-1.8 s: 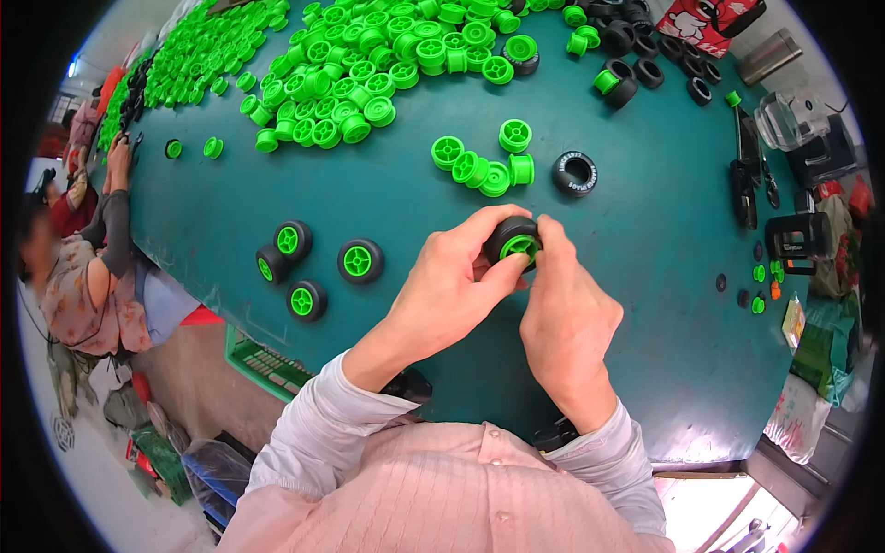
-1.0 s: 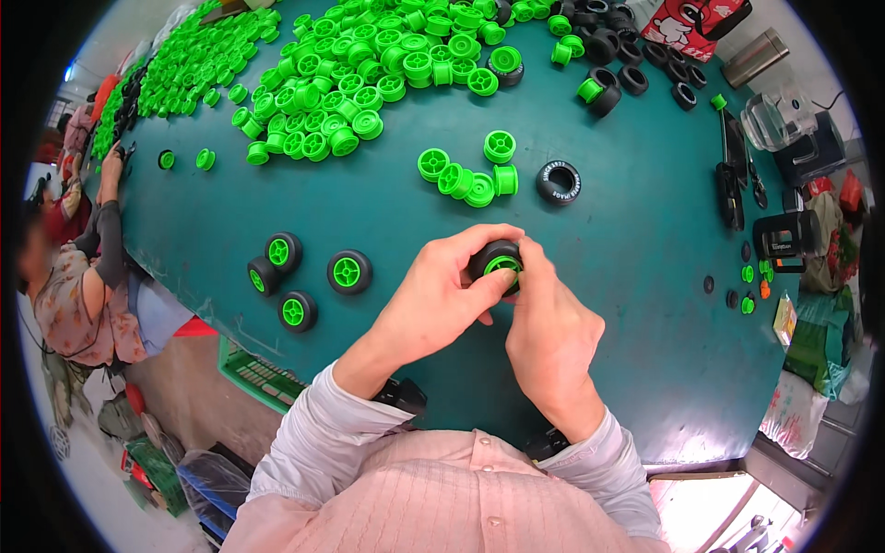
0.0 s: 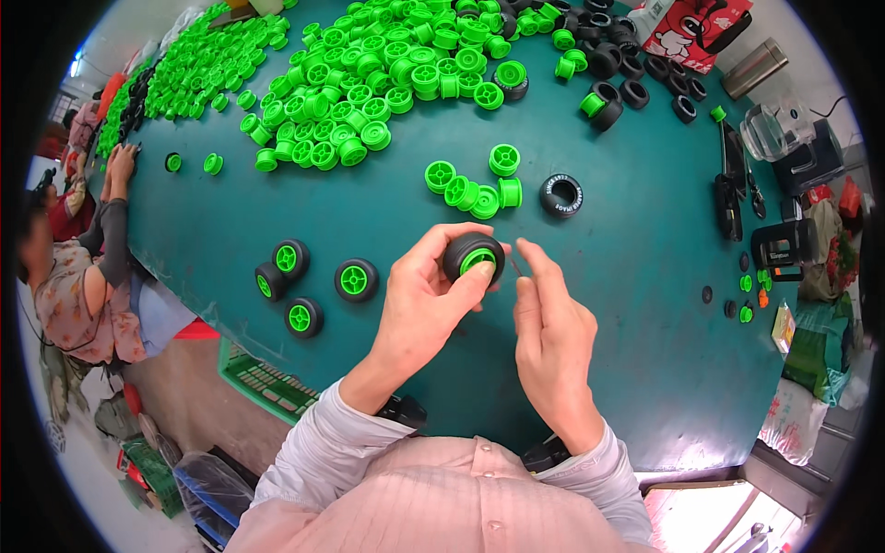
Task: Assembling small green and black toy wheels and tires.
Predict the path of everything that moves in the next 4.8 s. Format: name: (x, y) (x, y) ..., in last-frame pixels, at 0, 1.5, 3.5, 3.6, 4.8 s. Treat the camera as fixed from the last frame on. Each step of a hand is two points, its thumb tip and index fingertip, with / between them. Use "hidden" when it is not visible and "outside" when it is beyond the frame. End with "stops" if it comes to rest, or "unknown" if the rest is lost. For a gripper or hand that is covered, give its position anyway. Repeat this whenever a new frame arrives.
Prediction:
black toy wheel with green hub: (474, 260) (498, 260) (512, 272) (513, 272) (522, 280)
yellow-handled awl: (516, 267) (514, 288) (555, 303) (556, 304) (568, 321)
left hand: (484, 267)/(477, 223) (508, 276)/(500, 226) (501, 270)/(507, 248) (502, 273)/(506, 250) (509, 286)/(517, 271)
right hand: (522, 285)/(527, 243) (523, 275)/(533, 240) (515, 289)/(523, 267) (515, 289)/(523, 267) (553, 277)/(536, 270)

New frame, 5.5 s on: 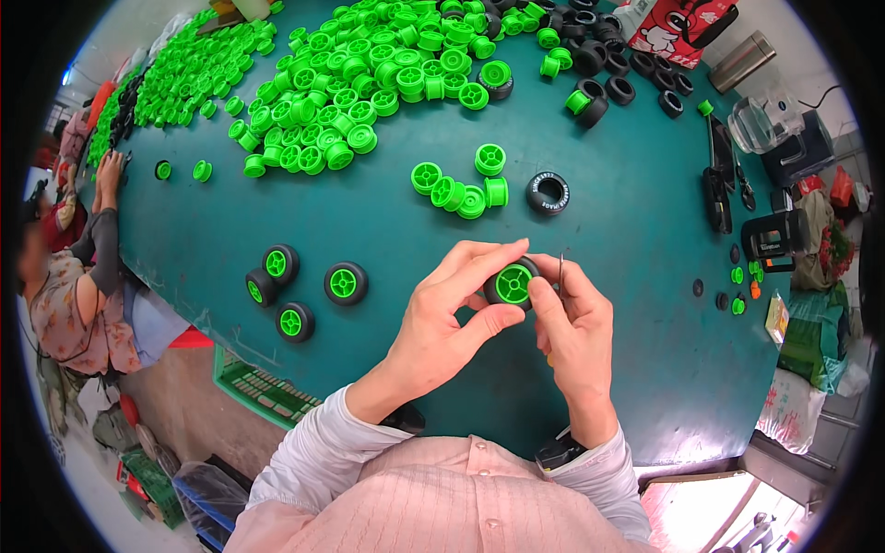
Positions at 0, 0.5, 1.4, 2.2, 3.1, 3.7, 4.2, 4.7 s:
black toy wheel with green hub: (513, 283) (514, 300) (519, 305) (516, 296) (498, 285) (501, 301) stops
yellow-handled awl: (559, 288) (553, 284) hidden hidden (542, 317) (550, 308) (540, 319) (545, 338)
left hand: (517, 315)/(522, 250) (520, 326)/(519, 263) (506, 296)/(514, 271) (492, 280)/(497, 266) (485, 291)/(489, 260) (492, 294)/(496, 277) (485, 286)/(488, 274) (493, 322)/(497, 265)
right hand: (527, 285)/(524, 262) (529, 286)/(517, 267) (519, 307)/(530, 287) (520, 287)/(521, 272) (505, 305)/(510, 263) (512, 299)/(513, 288) (499, 307)/(513, 288) (518, 314)/(519, 283)

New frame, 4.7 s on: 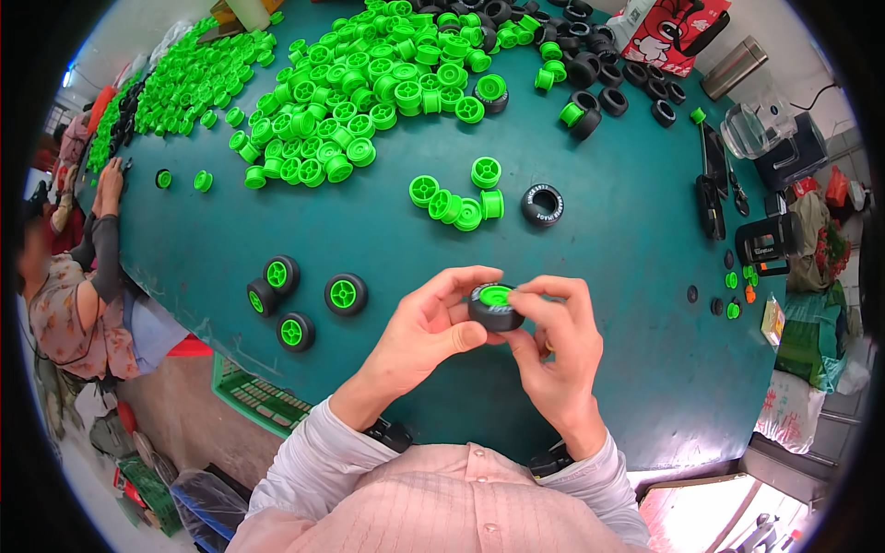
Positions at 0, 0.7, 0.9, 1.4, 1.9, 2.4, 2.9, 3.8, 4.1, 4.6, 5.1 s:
black toy wheel with green hub: (496, 306) (491, 307) (491, 298) (485, 321) (474, 323) (332, 335) (344, 321) (344, 321) (344, 321) (344, 321) hidden
yellow-handled awl: (542, 346) (549, 347) (561, 332) (538, 342) hidden hidden hidden (635, 176) (582, 212) (547, 282) (501, 361)
green plastic wheel hub: (423, 189) (423, 189) (423, 189) (423, 189) (423, 189) (423, 189) (423, 189) (423, 189) (423, 204) (423, 228) (413, 234)
black tire with white lettering: (542, 205) (542, 205) (542, 205) (542, 205) (542, 205) (542, 205) (542, 205) (542, 205) (542, 205) (525, 284) (523, 284)
black rubber tire: hidden hidden hidden hidden hidden hidden hidden (557, 223) (503, 246) (517, 238) (517, 241)
black tire with white lettering: hidden hidden hidden hidden hidden hidden hidden (558, 185) (559, 200) (561, 227) (562, 263)
black rubber tire: hidden hidden hidden hidden hidden hidden hidden (610, 145) (548, 179) (550, 198) (552, 220)
black tire with white lettering: hidden hidden hidden hidden hidden hidden hidden (565, 151) (498, 198) (519, 155) (519, 155)
left hand: (492, 330)/(495, 275) (488, 316)/(483, 271) (493, 325)/(485, 267) (490, 320)/(494, 299) (464, 331)/(468, 295) (331, 340)/(311, 308) (324, 405)/(314, 381) (437, 277)/(423, 206) (437, 289)/(426, 214) (444, 273)/(441, 204) (317, 309)/(291, 269)
right hand: (516, 323)/(517, 292) (510, 325)/(512, 292) (524, 316)/(527, 280) (496, 332)/(504, 310) (476, 320)/(483, 301) (617, 225)/(613, 215) (663, 108)/(670, 84) (574, 164)/(579, 154) (520, 221)/(514, 191) (548, 249)/(532, 220) (474, 364)/(459, 346)

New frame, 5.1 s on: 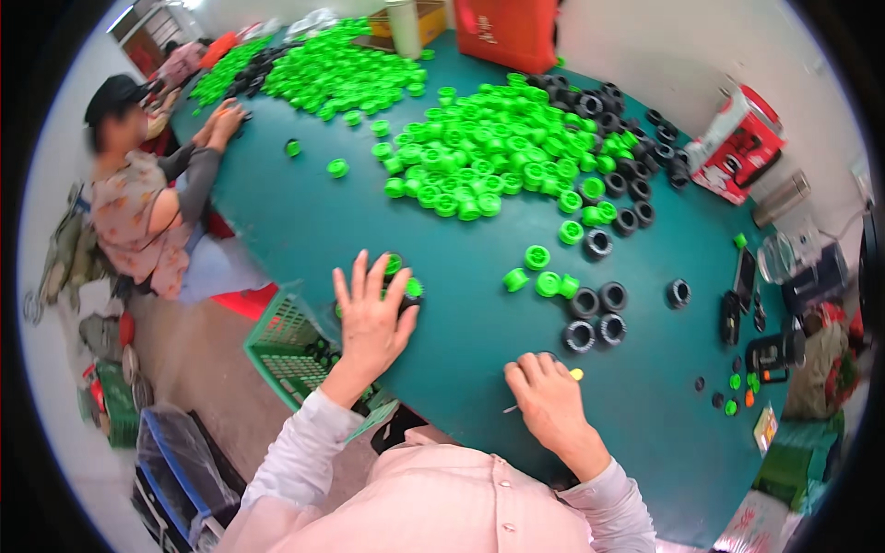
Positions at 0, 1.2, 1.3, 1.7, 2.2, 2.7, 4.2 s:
black toy wheel with green hub: hidden (352, 301) (346, 304) (352, 318) (352, 318) (275, 345) hidden
black toy wheel with green hub: (390, 264) (311, 259) (309, 259) (273, 290) hidden hidden hidden
black toy wheel with green hub: hidden (307, 287) (294, 288) (260, 288) hidden hidden hidden
black toy wheel with green hub: (412, 289) (348, 284) (340, 275) hidden hidden hidden hidden
yellow-handled awl: (545, 391) (537, 384) (537, 382) (533, 380) (534, 376) (542, 376) hidden
green plastic wheel hub: (516, 281) (516, 281) (516, 281) (516, 281) (516, 281) (516, 281) (563, 364)
left hand: (410, 309)/(406, 269) (347, 292)/(331, 276) (345, 288)/(329, 272) (287, 295)/(270, 293) (360, 324)/(346, 293) (286, 332)/(273, 326) (542, 375)/(543, 336)
right hand: (523, 389)/(518, 371) (547, 371)/(533, 353) (550, 370)/(535, 352) (546, 366)/(535, 349) (550, 364)/(533, 346) (556, 362)/(537, 341) (549, 377)/(568, 349)

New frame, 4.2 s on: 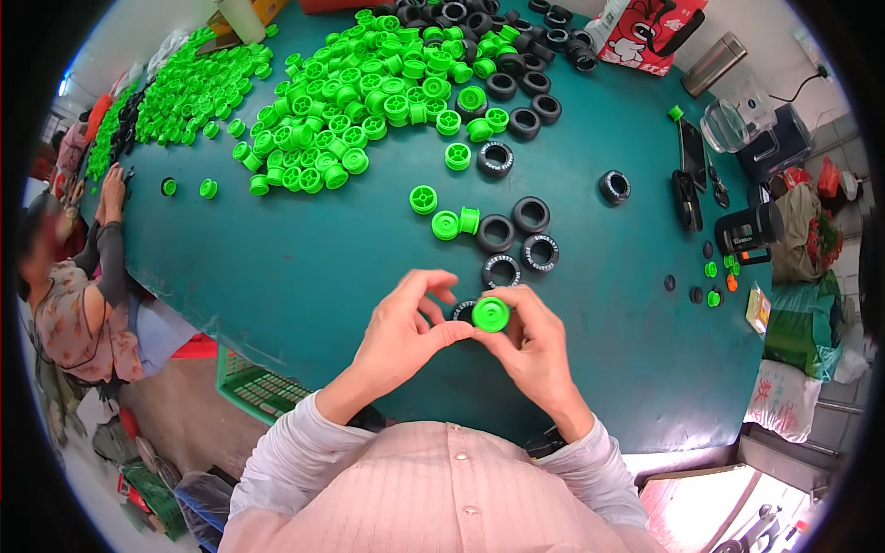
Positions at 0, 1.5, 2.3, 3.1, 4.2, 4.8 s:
green plastic wheel hub: (489, 314) (462, 330) (463, 332) (467, 324) (451, 325) (455, 320)
left hand: (469, 334)/(459, 287) (466, 335)/(474, 294) (476, 346)/(478, 303) (456, 321)/(467, 291) (463, 329)/(458, 309) (451, 319)/(458, 301)
right hand: (480, 332)/(491, 295) (469, 347)/(481, 312) (470, 346)/(485, 308) (474, 338)/(490, 307) (463, 314)/(473, 305) (467, 316)/(471, 302)

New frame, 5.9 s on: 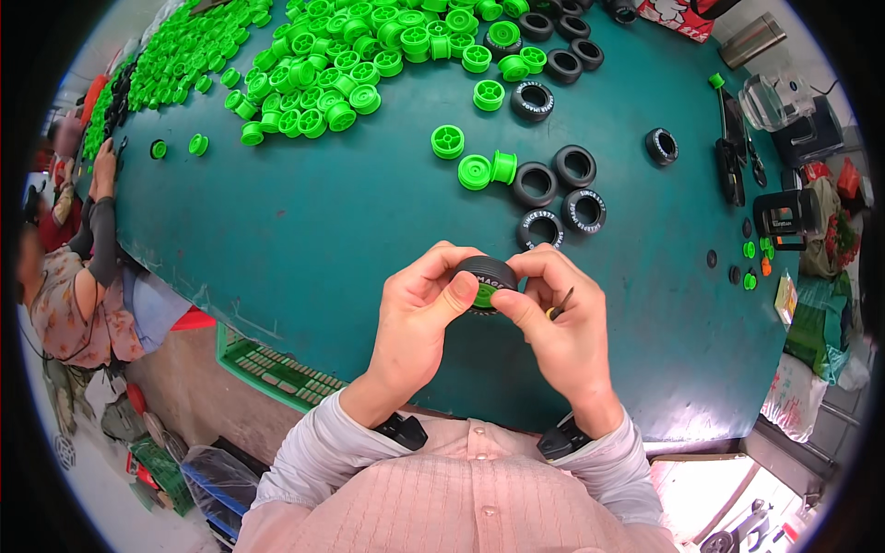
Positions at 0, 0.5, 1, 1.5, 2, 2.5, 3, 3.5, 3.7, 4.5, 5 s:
black tire with white lettering: (484, 283) (487, 272) (479, 268) (479, 275) (484, 268) (493, 282) (492, 288) (508, 265) (531, 274) (521, 273) (543, 264)
green plastic wheel hub: (483, 294) (490, 283) (482, 278) (486, 289) (484, 277) (492, 286) (490, 294) (497, 293) (499, 293) (508, 293) (527, 280)
left hand: (473, 274)/(488, 263) (474, 265)/(484, 251) (476, 275)/(479, 254) (481, 278)/(485, 257) (481, 281)/(482, 249) (473, 277)/(487, 266) (483, 288)/(489, 261) (502, 279)/(503, 256) (522, 275)/(530, 258) (503, 264)/(513, 248) (533, 252)/(543, 245)
right hand: (496, 295)/(506, 282) (495, 290)/(508, 277) (489, 292)/(505, 274) (489, 299)/(505, 283) (494, 295)/(512, 276) (505, 288)/(513, 275) (508, 296)/(517, 275) (521, 288)/(539, 269) (534, 304)/(560, 288) (530, 288)/(551, 283) (549, 283)/(565, 285)

